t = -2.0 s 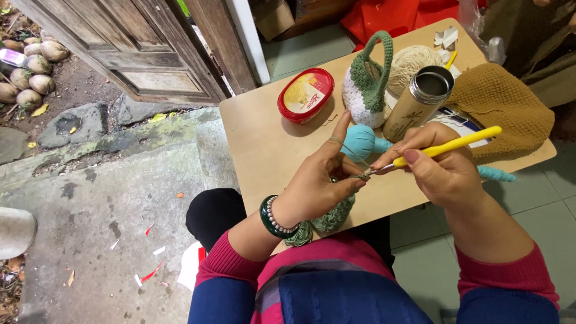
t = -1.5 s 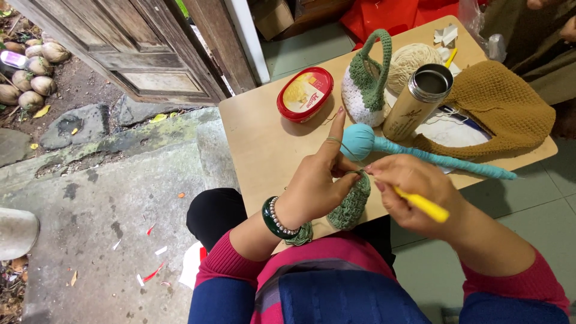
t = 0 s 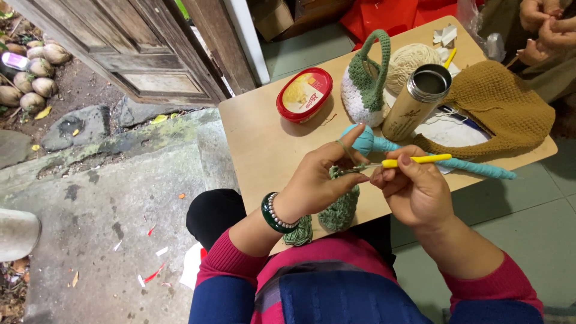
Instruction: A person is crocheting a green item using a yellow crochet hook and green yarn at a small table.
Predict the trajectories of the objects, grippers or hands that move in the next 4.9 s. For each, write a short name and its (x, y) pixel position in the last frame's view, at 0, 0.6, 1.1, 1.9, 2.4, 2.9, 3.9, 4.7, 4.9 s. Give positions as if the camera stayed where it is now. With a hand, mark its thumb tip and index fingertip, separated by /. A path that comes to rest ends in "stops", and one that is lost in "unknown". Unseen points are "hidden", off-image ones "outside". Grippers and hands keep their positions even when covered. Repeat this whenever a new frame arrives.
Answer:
yellow crochet hook: (405, 162) (398, 165) (402, 172) (430, 189) (399, 157) (384, 171) (417, 178) (421, 204) (431, 155)
green crochet piece: (339, 203) (349, 203) (354, 180) (330, 200) (349, 201) (349, 182) (330, 216) (356, 213) (361, 218)
left hand: (366, 178)/(364, 128) (359, 156)/(341, 119) (356, 166)/(313, 106) (352, 192)/(349, 126) (364, 172)/(347, 119) (356, 163)/(311, 122) (357, 186)/(365, 135) (376, 189)/(376, 138) (372, 188)/(374, 151)
right hand: (402, 156)/(392, 156) (396, 159)/(386, 154) (393, 176)/(388, 168) (409, 196)/(398, 188) (394, 153)/(384, 151) (388, 173)/(379, 164) (406, 181)/(392, 180) (398, 192)/(397, 193) (423, 153)/(417, 151)

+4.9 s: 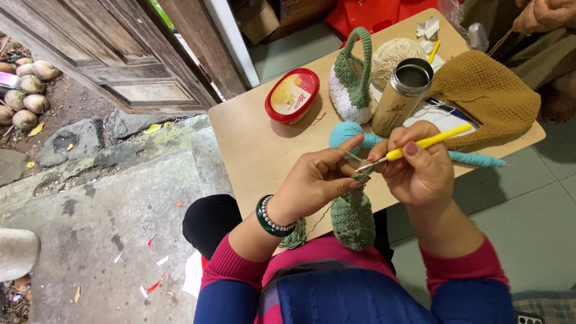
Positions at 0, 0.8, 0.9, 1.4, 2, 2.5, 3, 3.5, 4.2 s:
yellow crochet hook: (416, 147) (428, 161) (425, 168) (373, 204) (405, 209) (408, 155) (395, 165) (407, 176) (412, 198)
green crochet piece: (352, 214) (350, 205) (351, 204) (339, 203) (325, 206) (365, 195) (347, 200) (354, 198) (326, 218)
left hand: (361, 183)/(361, 146) (357, 182)/(361, 138) (357, 181)/(362, 141) (354, 182)/(352, 137) (345, 178)/(361, 160) (365, 172)/(364, 136) (353, 151)/(341, 135) (346, 173)/(336, 131) (338, 194)/(352, 158)
right hand: (408, 146)/(402, 143) (396, 160)/(394, 156) (394, 167)/(388, 160) (356, 184)/(351, 187) (382, 209)/(377, 204) (403, 150)/(393, 148) (392, 160)/(383, 152) (394, 179)/(390, 171) (396, 202)/(387, 195)

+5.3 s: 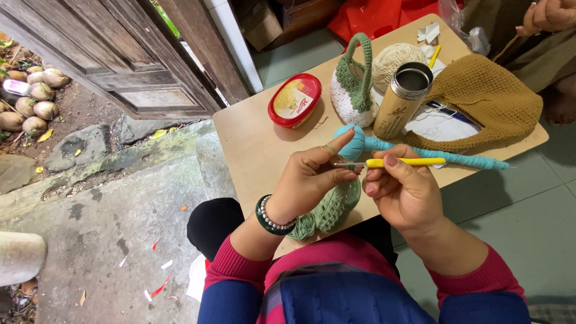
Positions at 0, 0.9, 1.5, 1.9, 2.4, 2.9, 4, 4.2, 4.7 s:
yellow crochet hook: (396, 163) (405, 166) (409, 167) (407, 168) (412, 172) (417, 178) (403, 169) (399, 171) (398, 157)
green crochet piece: (337, 203) (345, 203) (344, 212) (343, 213) (344, 213) (343, 215) (349, 203) (347, 202) (345, 196)
left hand: (357, 175)/(353, 134) (357, 179)/(356, 137) (358, 191)/(364, 152) (358, 184)/(365, 150) (355, 186)/(365, 153) (354, 191)/(367, 179) (364, 185)/(346, 131) (364, 182)/(341, 125) (360, 176)/(343, 121)
right hand: (390, 156)/(381, 154) (397, 164)/(389, 157) (399, 174)/(393, 168) (402, 174)/(394, 169) (405, 181)/(398, 176) (409, 188)/(401, 185) (401, 164)/(393, 162) (393, 167)/(385, 164) (388, 153)/(381, 153)

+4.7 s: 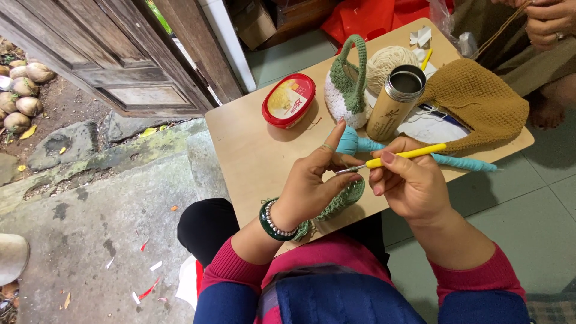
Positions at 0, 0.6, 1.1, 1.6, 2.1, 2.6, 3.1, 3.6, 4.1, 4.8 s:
yellow crochet hook: (394, 158) (385, 159) (388, 165) (412, 179) (397, 167) (417, 163) (412, 149) (422, 157) (425, 168) (423, 172)
green crochet piece: (342, 197) (337, 198) (336, 187) (325, 212) (339, 210) (344, 199) (344, 213) (338, 206) (336, 209) (339, 202)
left hand: (357, 177)/(341, 122) (348, 162)/(326, 117) (344, 168)/(325, 130) (344, 189)/(347, 183) (364, 179)/(351, 130) (358, 176)/(350, 134) (356, 181)/(354, 144) (352, 179)/(354, 154) (350, 176)/(352, 148) (347, 173)/(351, 152)
right hand: (385, 154)/(377, 154) (379, 153)/(373, 151) (385, 165)/(379, 158) (398, 184)/(393, 177) (383, 166)/(379, 163) (393, 156)/(391, 155) (403, 149)/(402, 145) (399, 156)/(401, 153) (396, 164)/(397, 159) (397, 164)/(399, 160)

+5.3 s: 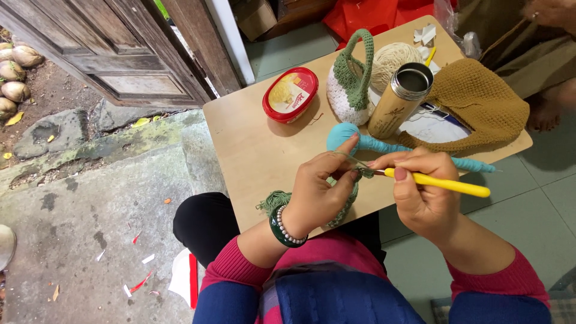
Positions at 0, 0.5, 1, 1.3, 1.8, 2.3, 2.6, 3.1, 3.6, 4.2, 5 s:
yellow crochet hook: (427, 181) (411, 196) (415, 192) (427, 180) (422, 151) (407, 146) (397, 146) (403, 151) (411, 164) (373, 207) (377, 190)
green crochet piece: (344, 200) (346, 183) (344, 195) (341, 197) (341, 202) (341, 199) (339, 199) (338, 199) (340, 200) (340, 199) (329, 196)
left hand: (353, 172)/(360, 155) (355, 167)/(358, 165) (349, 169)/(356, 137) (348, 169)/(356, 146) (353, 172)/(353, 135) (352, 171)/(351, 135) (340, 168)/(340, 136) (335, 169)/(340, 162) (342, 175)/(330, 136) (345, 173)/(344, 155) (341, 170)/(310, 125)
right hand: (398, 170)/(402, 165) (380, 178)/(381, 173) (386, 176)/(387, 173) (398, 168)/(398, 166) (408, 147)/(411, 142) (403, 139)/(403, 136) (393, 141)/(393, 137) (391, 146)/(394, 142) (393, 157)/(394, 155) (354, 196)/(356, 189) (355, 175)/(355, 170)

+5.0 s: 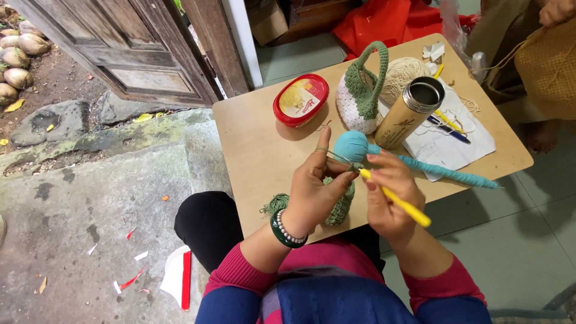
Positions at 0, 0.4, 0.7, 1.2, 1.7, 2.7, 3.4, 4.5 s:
yellow crochet hook: (391, 195) (396, 186) (401, 200) (405, 156) (399, 154) (424, 168) (415, 187) (368, 221)
left hand: (353, 175)/(325, 128) (349, 173)/(338, 132) (343, 175)/(342, 133) (352, 176)/(345, 132) (352, 179)/(349, 138) (349, 178)/(343, 135) (347, 176)/(340, 134) (345, 174)/(334, 137)
right hand: (370, 179)/(370, 174) (369, 174)/(371, 172) (370, 185)/(370, 183) (398, 153)/(398, 151) (396, 149)/(394, 148) (403, 163)/(404, 161) (390, 177)/(393, 173) (357, 205)/(352, 207)

